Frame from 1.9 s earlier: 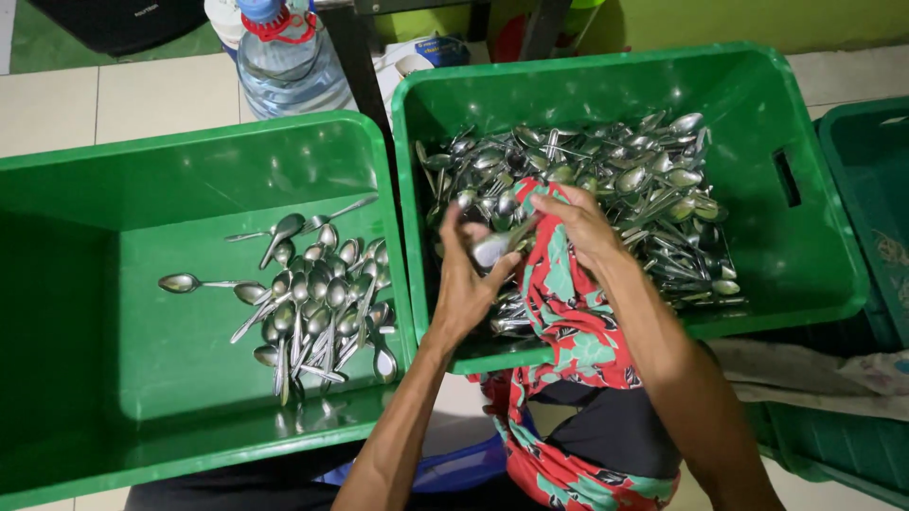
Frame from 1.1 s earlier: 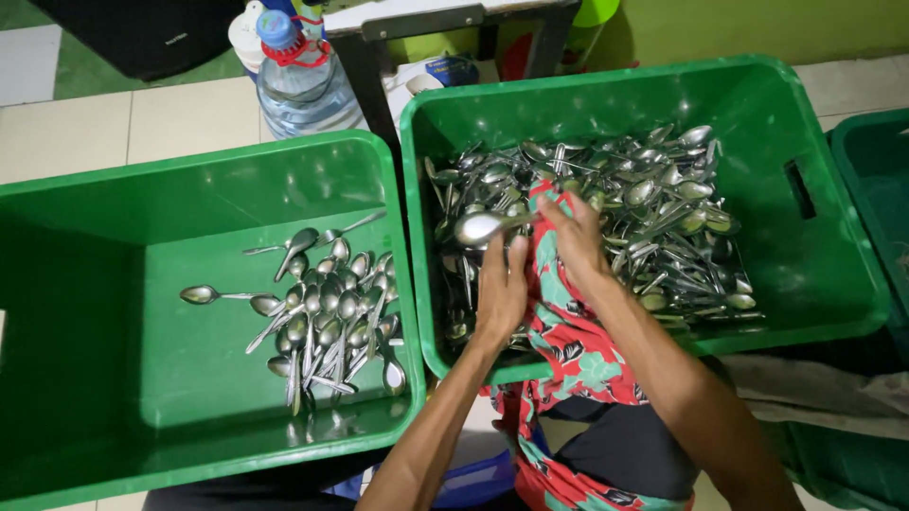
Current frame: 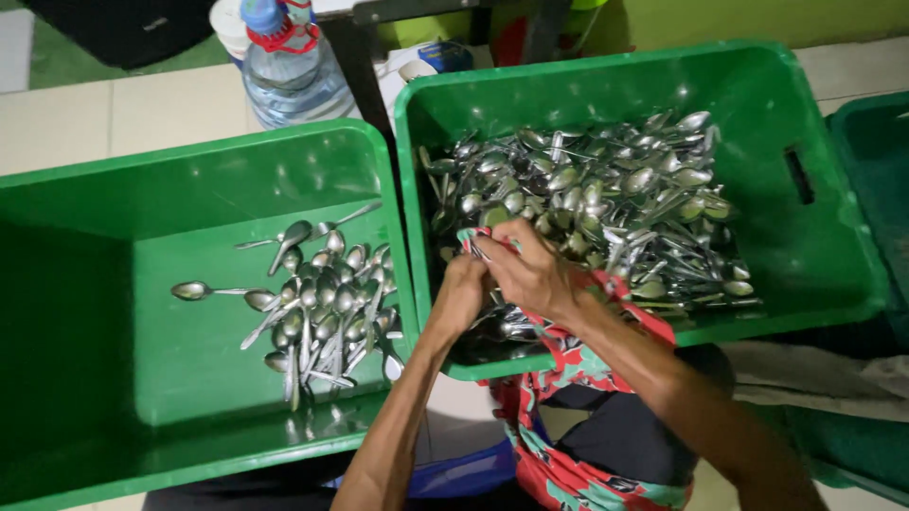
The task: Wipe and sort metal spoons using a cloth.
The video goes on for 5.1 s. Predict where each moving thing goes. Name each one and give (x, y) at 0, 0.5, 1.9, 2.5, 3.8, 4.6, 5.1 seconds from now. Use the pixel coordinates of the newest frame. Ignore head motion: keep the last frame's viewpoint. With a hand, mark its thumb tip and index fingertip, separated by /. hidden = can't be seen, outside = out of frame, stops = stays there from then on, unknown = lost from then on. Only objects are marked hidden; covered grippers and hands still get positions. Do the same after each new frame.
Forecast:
red and green floral cloth: (575, 355) (570, 351) (565, 342) (575, 352) (573, 350) (572, 339) (576, 336)
metal spoon: (476, 248) (484, 242) (488, 220) (475, 226) (492, 231) (430, 237) hidden
left hand: (484, 262)/(496, 282) (474, 246)/(489, 274) (486, 219)/(493, 205) (457, 203)/(493, 197) (456, 212)/(459, 222) (429, 217)/(464, 238) (426, 209)/(416, 198)
right hand: (491, 249)/(483, 246) (517, 207)/(512, 201) (492, 230)/(503, 254) (478, 242)/(469, 237) (505, 249)/(507, 230) (560, 187)/(559, 175) (577, 172)/(576, 166)

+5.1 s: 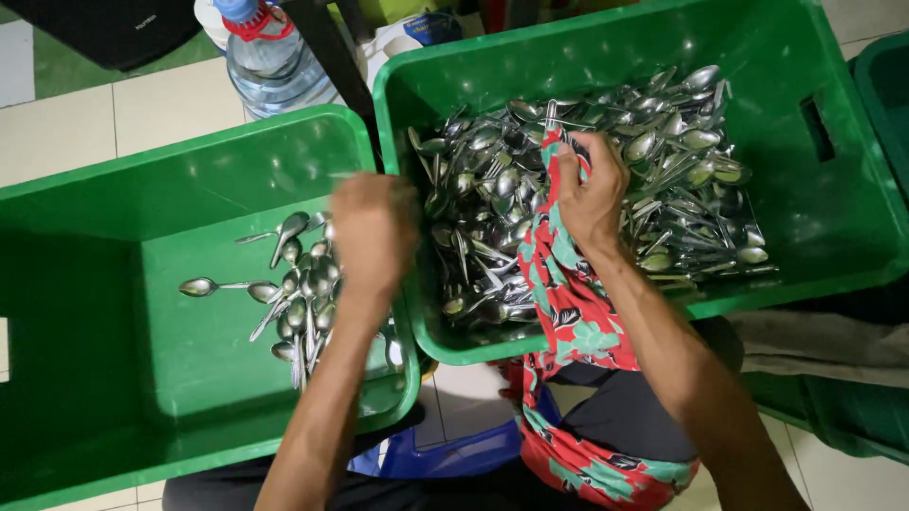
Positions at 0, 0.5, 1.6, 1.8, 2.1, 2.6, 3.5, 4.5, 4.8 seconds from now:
metal spoon: hidden hidden (493, 217) (468, 223) (484, 208) (473, 202) (453, 186) (485, 146) (475, 155)
left hand: (411, 195)/(399, 183) (456, 199)/(449, 204) (462, 245)/(471, 247) (456, 240)/(459, 240) (478, 236)/(477, 232) (435, 223)/(428, 223) (428, 158)/(445, 160) (505, 179)/(516, 173) (492, 170)/(511, 167)
right hand: (567, 147)/(565, 140) (564, 148)/(563, 140) (548, 147)/(540, 137) (583, 137)/(583, 128) (507, 186)/(500, 181) (526, 188)/(517, 187) (494, 239)/(489, 238) (520, 175)/(513, 206) (503, 189)/(496, 214)

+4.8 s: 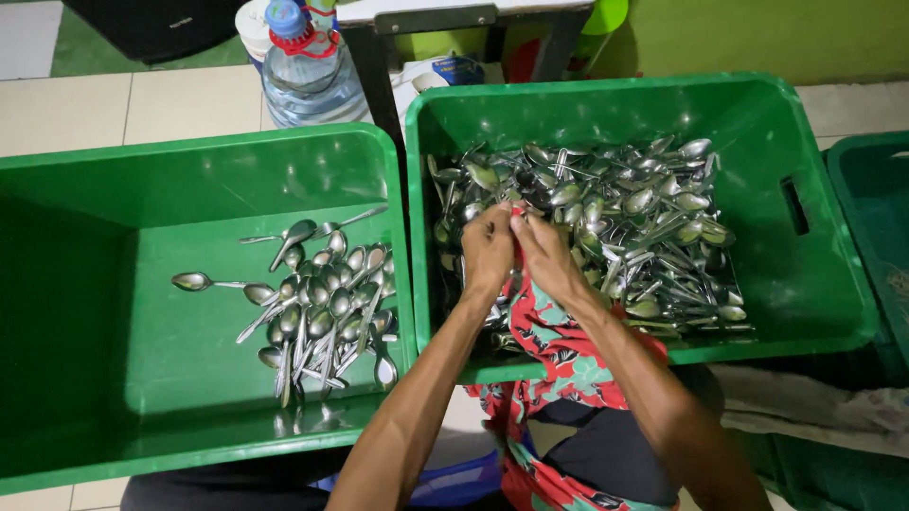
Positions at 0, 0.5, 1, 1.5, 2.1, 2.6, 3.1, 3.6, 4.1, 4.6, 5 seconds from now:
metal spoon: (493, 189) (490, 209) (509, 247) (504, 248) (497, 239) (494, 245) (499, 248) (502, 234) (503, 219) (479, 218) (500, 215)
left hand: (508, 205)/(524, 204) (472, 232)/(493, 241) (489, 269)/(507, 282) (489, 271)/(508, 278) (481, 269)/(492, 261) (483, 265)/(499, 274) (484, 271)/(503, 278) (482, 266)/(489, 267) (490, 251)/(506, 267) (469, 249)/(491, 264) (486, 247)/(506, 267)
right hand: (517, 223)/(507, 245) (555, 212)/(547, 177) (522, 215)/(509, 207) (503, 233)/(500, 227) (554, 206)/(550, 197) (509, 232)/(514, 233) (514, 225)/(520, 226) (545, 207)/(540, 201) (498, 228)/(500, 220) (530, 227)/(525, 221) (568, 198)/(558, 202)

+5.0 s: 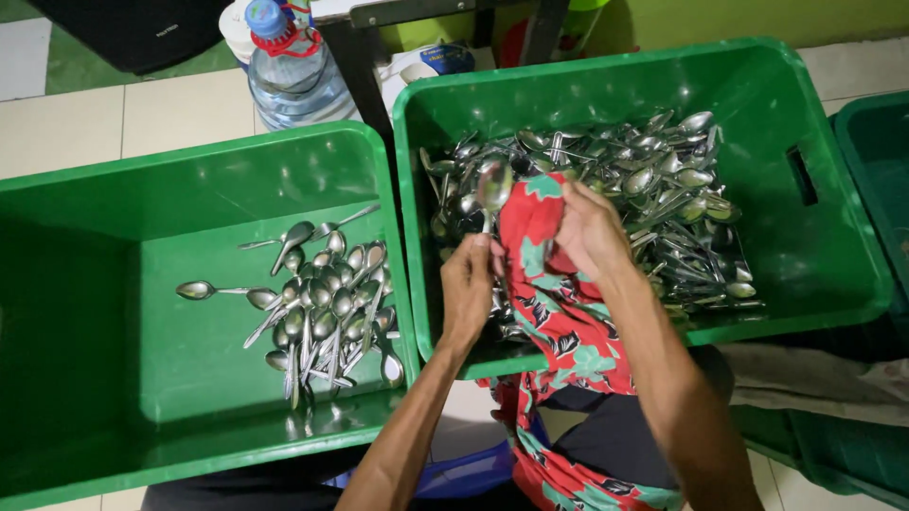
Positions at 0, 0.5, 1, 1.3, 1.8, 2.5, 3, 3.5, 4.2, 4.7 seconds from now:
red and green floral cloth: (565, 329) (570, 346) (557, 345) (564, 346) (564, 335) (565, 309) (563, 301) (561, 311) (557, 305) (573, 328)
metal spoon: (490, 206) (512, 207) (486, 200) (283, 115) (278, 293) (276, 319) stops
left hand: (481, 239)/(503, 258) (552, 263)/(526, 298) (468, 156)/(493, 182) (275, 107)/(316, 122) (287, 249)/(286, 261) (456, 170)/(449, 171) (451, 176)/(445, 181) (451, 191)/(446, 192) (448, 190)/(445, 192) (463, 193)/(462, 184)
right hand: (563, 183)/(553, 188) (518, 223)/(512, 222) (494, 232)/(484, 216) (516, 239)/(497, 249) (556, 203)/(568, 192) (562, 208)/(572, 177) (558, 210)/(563, 182) (555, 216)/(559, 191) (556, 214)/(558, 192) (571, 198)/(579, 182)

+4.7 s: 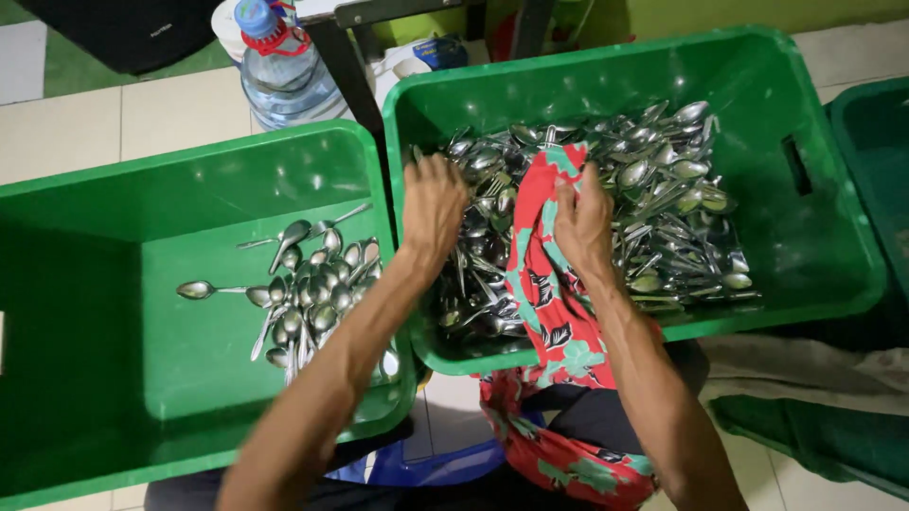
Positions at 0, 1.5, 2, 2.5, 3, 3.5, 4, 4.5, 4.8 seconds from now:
red and green floral cloth: (554, 319) (547, 356) (552, 356) (548, 349) (547, 351) (546, 344) (551, 356) (547, 330) (553, 334)
metal spoon: (420, 160) (473, 245) (474, 251) (479, 230) (471, 235) (491, 229) (488, 213) (486, 225) (509, 237)
left hand: (445, 187)/(445, 177) (466, 263)/(472, 264) (464, 260)/(470, 265) (461, 257)/(468, 265) (466, 254)/(471, 260) (473, 260)/(490, 269) (467, 256)/(480, 270) (467, 264)/(485, 275) (474, 271)/(488, 282)
right hand: (551, 191)/(559, 175) (481, 223)/(484, 210) (480, 239)/(483, 228) (513, 203)/(516, 194) (489, 216)/(491, 203) (517, 206)/(512, 191) (480, 255)/(468, 247) (549, 190)/(549, 177) (542, 191)/(529, 189)

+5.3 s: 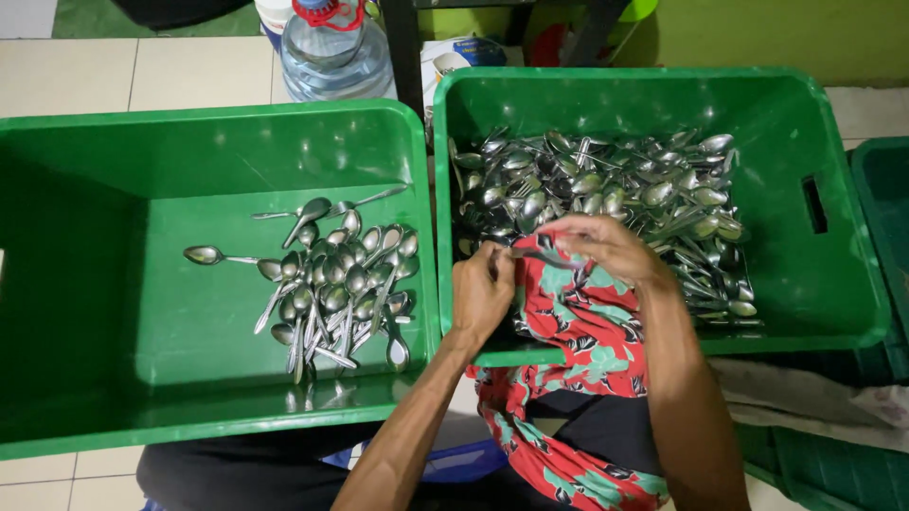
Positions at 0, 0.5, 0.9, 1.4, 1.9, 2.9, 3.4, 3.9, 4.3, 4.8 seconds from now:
metal spoon: (534, 254) (532, 200) (514, 206) (497, 223) (485, 227) (511, 253) (528, 236) (527, 243) (539, 237) (516, 246)
left hand: (505, 256)/(510, 262) (544, 262)/(525, 244) (547, 261)/(501, 211) (506, 236)/(515, 218) (487, 219)/(489, 220) (496, 232)/(525, 276) (518, 245)/(527, 262) (514, 247)/(519, 254) (523, 253)/(527, 264) (506, 246)/(521, 225)
right hand: (558, 247)/(539, 233) (549, 210)/(534, 213) (529, 220)/(523, 216) (519, 239)/(501, 235) (532, 248)/(517, 247) (522, 226)/(512, 219) (554, 198)/(559, 186) (554, 193)/(552, 191) (589, 207)/(581, 190) (526, 215)/(530, 209)

